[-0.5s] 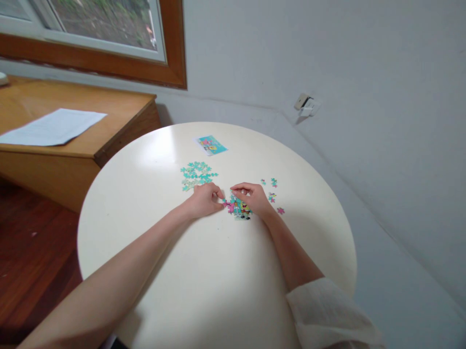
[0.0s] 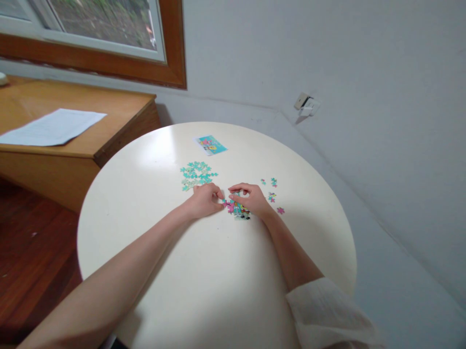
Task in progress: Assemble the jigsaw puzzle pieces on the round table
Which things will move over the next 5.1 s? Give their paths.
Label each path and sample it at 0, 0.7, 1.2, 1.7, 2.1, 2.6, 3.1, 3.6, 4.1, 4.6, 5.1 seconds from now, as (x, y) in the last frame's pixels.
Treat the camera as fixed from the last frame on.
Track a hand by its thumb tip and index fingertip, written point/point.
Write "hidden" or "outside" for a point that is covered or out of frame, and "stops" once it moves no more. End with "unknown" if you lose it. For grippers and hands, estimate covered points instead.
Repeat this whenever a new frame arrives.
left hand: (224, 206)/(222, 202) (222, 206)/(222, 203) (223, 205)/(223, 202) (222, 205)/(222, 201) (221, 204)/(224, 203) (222, 204)/(224, 207) (222, 204)/(223, 208) (222, 204)/(223, 207) (222, 201)/(221, 202) (219, 199)/(220, 202) (219, 197)/(219, 201)

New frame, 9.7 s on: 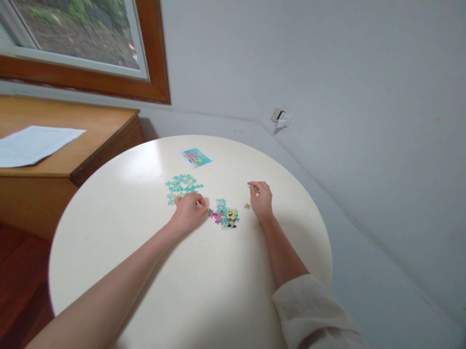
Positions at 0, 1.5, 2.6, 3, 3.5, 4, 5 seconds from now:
small turquoise and pink jigsaw piece: (249, 184) (222, 196) (222, 196) (222, 196) (222, 193) (222, 197) (224, 200)
left hand: (202, 208)/(204, 210) (215, 201)/(216, 209) (219, 200)/(217, 208) (220, 202)/(219, 211) (219, 200)/(218, 208) (219, 204)/(218, 211) (221, 208)/(222, 201)
right hand: (252, 185)/(247, 185) (225, 195)/(220, 197) (224, 196)/(221, 195) (225, 196)/(219, 195) (222, 198)/(220, 189) (224, 195)/(222, 195) (225, 195)/(228, 208)

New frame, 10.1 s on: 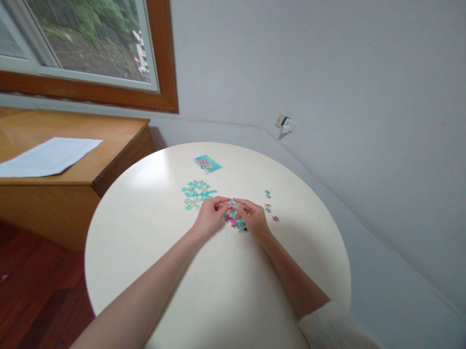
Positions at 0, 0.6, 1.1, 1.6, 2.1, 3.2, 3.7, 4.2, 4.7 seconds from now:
left hand: (232, 205)/(233, 203) (230, 206)/(232, 203) (230, 207)/(231, 204) (229, 208)/(231, 205) (229, 208)/(231, 206) (227, 209)/(230, 209) (227, 209)/(231, 211) (225, 211)/(231, 211) (225, 212)/(231, 211)

